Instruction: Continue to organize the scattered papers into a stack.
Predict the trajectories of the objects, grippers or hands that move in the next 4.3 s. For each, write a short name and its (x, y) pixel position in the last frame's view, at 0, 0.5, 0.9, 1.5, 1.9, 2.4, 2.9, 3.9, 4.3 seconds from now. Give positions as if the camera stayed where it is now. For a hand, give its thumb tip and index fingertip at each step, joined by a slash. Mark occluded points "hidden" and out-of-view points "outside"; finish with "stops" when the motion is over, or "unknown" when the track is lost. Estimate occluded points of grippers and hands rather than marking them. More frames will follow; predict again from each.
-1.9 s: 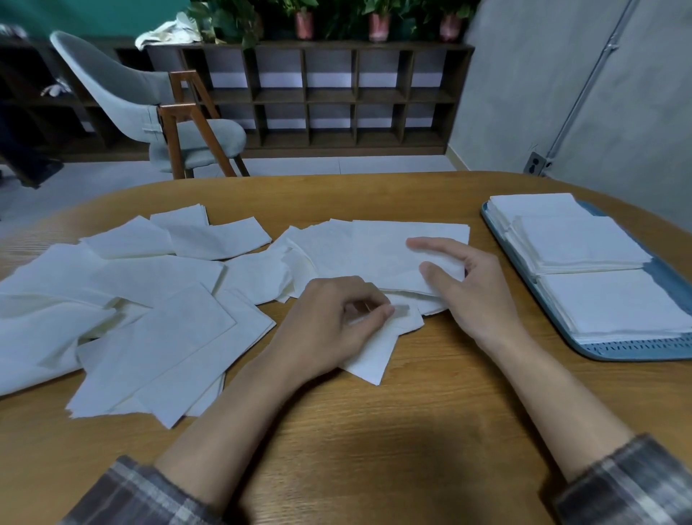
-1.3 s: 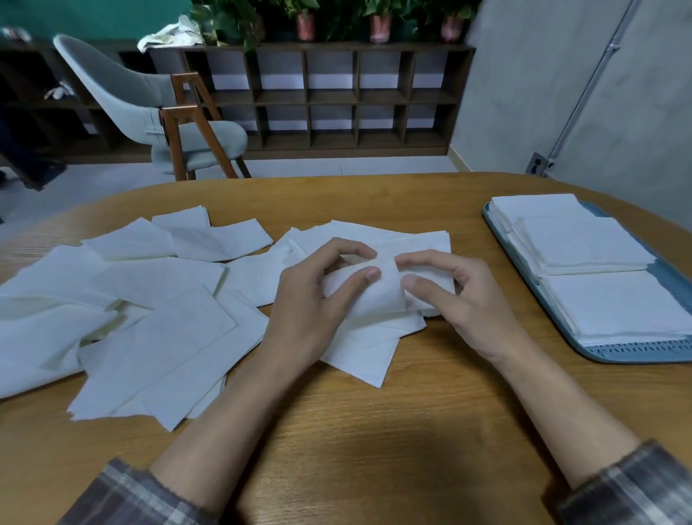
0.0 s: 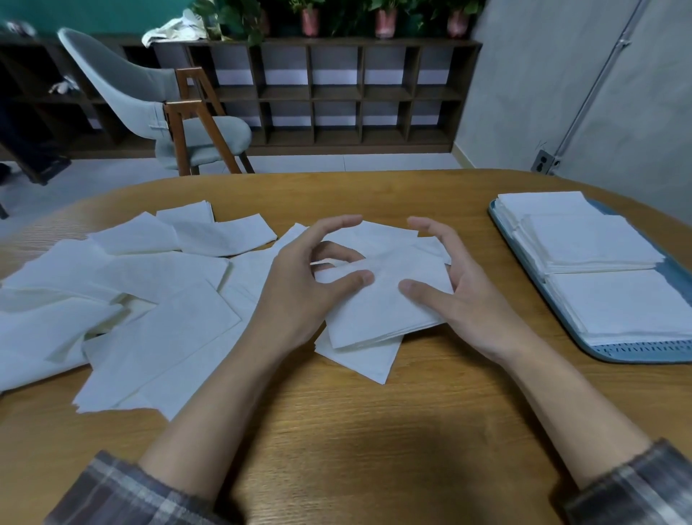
stack of white paper napkins: (386, 294) (396, 268) (424, 253) (419, 256) (423, 251) (434, 253) (401, 295) (391, 274) (420, 259)
white paper napkin: hidden hidden (385, 310) (385, 299) (384, 278) (405, 273) (374, 297) hidden hidden
white paper napkin: hidden hidden hidden hidden hidden hidden hidden (381, 325) (390, 313)
left hand: (372, 272)/(359, 218) (371, 264)/(350, 218) (391, 331)/(385, 305) (382, 295)/(381, 294) (371, 260)/(369, 266) (398, 290)/(380, 238) (376, 270)/(364, 239) (370, 263)/(348, 219) (406, 333)/(399, 304)
right hand: (401, 283)/(409, 220) (413, 269)/(405, 254) (440, 257)/(428, 238) (437, 265)/(418, 239) (436, 264)/(417, 243) (425, 248)/(425, 247) (402, 285)/(394, 240) (412, 274)/(401, 258) (435, 259)/(422, 238)

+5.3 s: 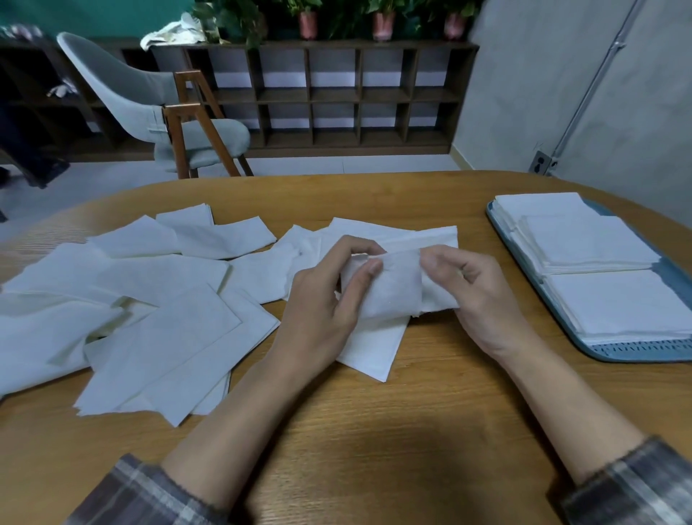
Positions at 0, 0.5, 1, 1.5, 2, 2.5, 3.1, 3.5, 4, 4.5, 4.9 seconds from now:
stack of white paper napkins: (427, 268) (438, 271) (407, 293) (390, 299) (388, 297) (389, 276) (427, 249) (421, 253) (432, 242) (417, 265) (444, 263)
white paper napkin: (384, 285) (389, 257) (369, 280) (382, 296) hidden hidden hidden hidden hidden hidden hidden
white paper napkin: hidden hidden hidden hidden hidden hidden (375, 300) (372, 298) (379, 300) (377, 295) (396, 260)
left hand: (376, 261)/(380, 258) (365, 260)/(340, 216) (347, 263)/(345, 247) (371, 283)/(381, 280) (376, 289)/(385, 274) (359, 263)/(357, 228) (387, 318)/(377, 267) (369, 297)/(365, 297) (356, 261)/(368, 282) (377, 269)/(380, 260) (383, 272)/(357, 216)
right hand: (419, 253)/(403, 262) (438, 246)/(435, 247) (412, 272)/(409, 250) (395, 288)/(403, 233) (397, 287)/(401, 224) (406, 278)/(397, 240) (442, 260)/(428, 243) (440, 261)/(424, 244) (450, 258)/(433, 232) (390, 297)/(391, 278) (423, 252)/(427, 251)

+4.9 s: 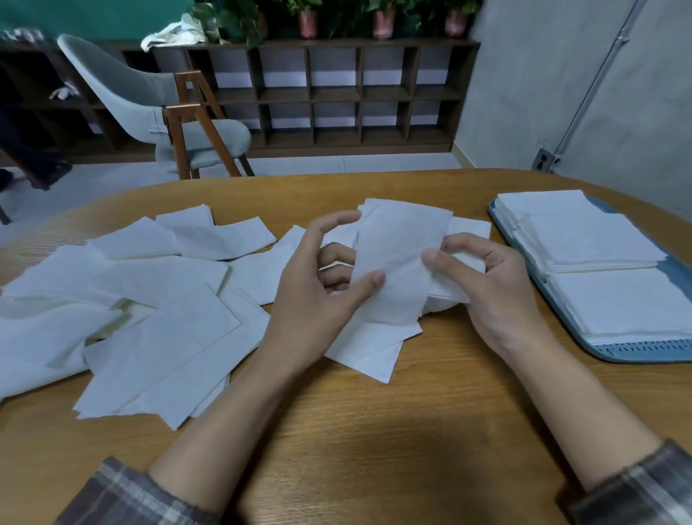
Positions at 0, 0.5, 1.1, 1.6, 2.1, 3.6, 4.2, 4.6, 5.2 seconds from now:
stack of white paper napkins: (446, 263) (390, 297) (393, 279) (422, 255) (415, 252) (386, 289) (390, 280) (413, 266) (412, 269)
white paper napkin: (397, 260) (385, 295) hidden hidden hidden hidden hidden hidden hidden
white paper napkin: (376, 337) (376, 337) (376, 337) (385, 321) (375, 301) hidden hidden hidden hidden
white paper napkin: (373, 362) (373, 362) (373, 362) (373, 362) (373, 362) (373, 362) (373, 362) (384, 335) (375, 337)
left hand: (383, 272)/(357, 216) (373, 274)/(366, 235) (374, 268)/(365, 237) (407, 345)/(396, 297) (369, 298)/(384, 297) (366, 273)/(357, 239) (370, 282)/(360, 236) (404, 344)/(390, 330) (383, 321)/(383, 320)
right hand: (424, 252)/(428, 251) (403, 283)/(395, 237) (412, 269)/(427, 207) (438, 261)/(425, 236) (434, 267)/(414, 240) (395, 283)/(410, 212) (412, 280)/(399, 259) (434, 268)/(418, 247) (431, 270)/(414, 252)

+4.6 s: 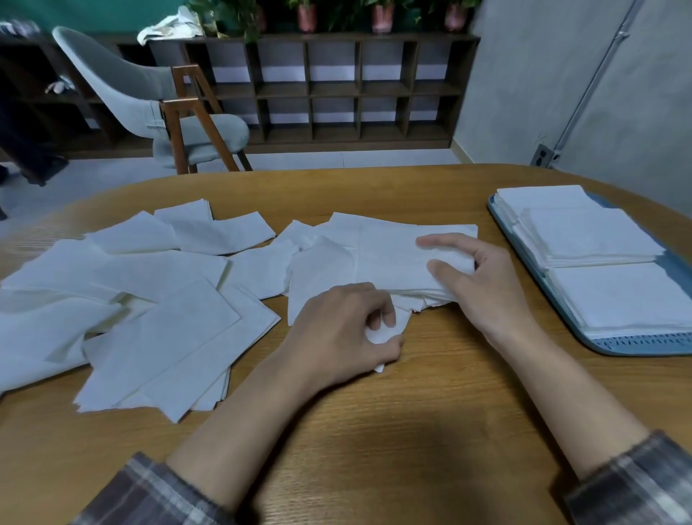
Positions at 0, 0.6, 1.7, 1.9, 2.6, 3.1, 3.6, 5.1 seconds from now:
stack of white paper napkins: (413, 260) (412, 263) (389, 274) (398, 267) (413, 258) (404, 263) (403, 265) (388, 281)
white paper napkin: hidden hidden (364, 363) (364, 363) (370, 363) (369, 344) (372, 339) hidden
left hand: (403, 337)/(390, 324) (383, 315)/(383, 314) (371, 263)/(354, 237) (372, 259)/(349, 229) (419, 348)/(409, 315) (393, 331)/(396, 326) (393, 330)/(398, 326) (371, 268)/(357, 233)
right hand: (433, 262)/(418, 241) (431, 265)/(413, 246) (406, 265)/(409, 220) (413, 259)/(432, 197) (434, 264)/(417, 241) (427, 269)/(406, 244) (423, 271)/(406, 246) (404, 270)/(411, 219)

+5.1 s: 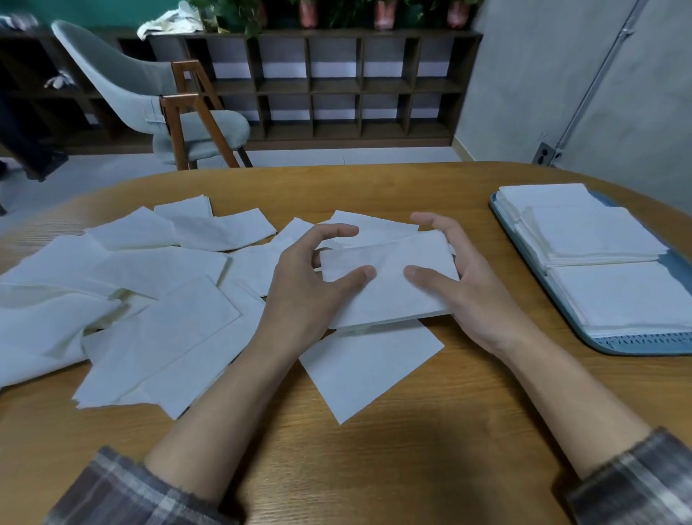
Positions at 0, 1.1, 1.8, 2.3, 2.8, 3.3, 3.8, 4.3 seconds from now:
stack of white paper napkins: (389, 278) (413, 252) (428, 270) (385, 286) (393, 272) (423, 245) (428, 244) (428, 242)
white paper napkin: (368, 365) (385, 357) (377, 302) (382, 284) hidden hidden hidden hidden
white paper napkin: (317, 274) (317, 274) hidden hidden hidden (348, 285) (362, 293) (374, 288)
left hand: (373, 265)/(359, 230) (425, 372)/(412, 335) (390, 277)/(384, 254) (367, 261)/(355, 241) (376, 248)/(362, 219) (377, 296)/(371, 260) (388, 304)/(372, 283) (386, 280)/(383, 286)
right hand: (406, 268)/(413, 216) (431, 258)/(424, 230) (409, 268)/(404, 258) (404, 272)/(405, 216) (415, 259)/(429, 197) (437, 251)/(428, 223) (443, 248)/(434, 221) (443, 249)/(430, 221)

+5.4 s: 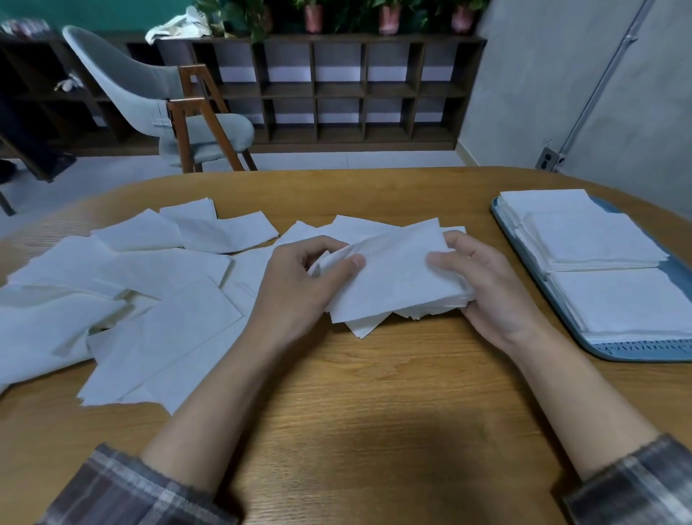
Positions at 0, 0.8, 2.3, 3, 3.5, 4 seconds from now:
stack of white paper napkins: (416, 281) (395, 279) (403, 276) (419, 247) (421, 241) (393, 274)
white paper napkin: hidden hidden (334, 313) (415, 309) (394, 286) (390, 276)
left hand: (359, 254)/(357, 263) (360, 259)/(358, 273) (337, 283)/(352, 262) (373, 269)/(369, 240) (371, 272)/(375, 248) (367, 266)/(372, 255)
right hand: (427, 257)/(419, 249) (409, 266)/(406, 241) (424, 275)/(406, 271) (438, 232)/(397, 263) (414, 262)/(403, 255) (409, 262)/(411, 218)

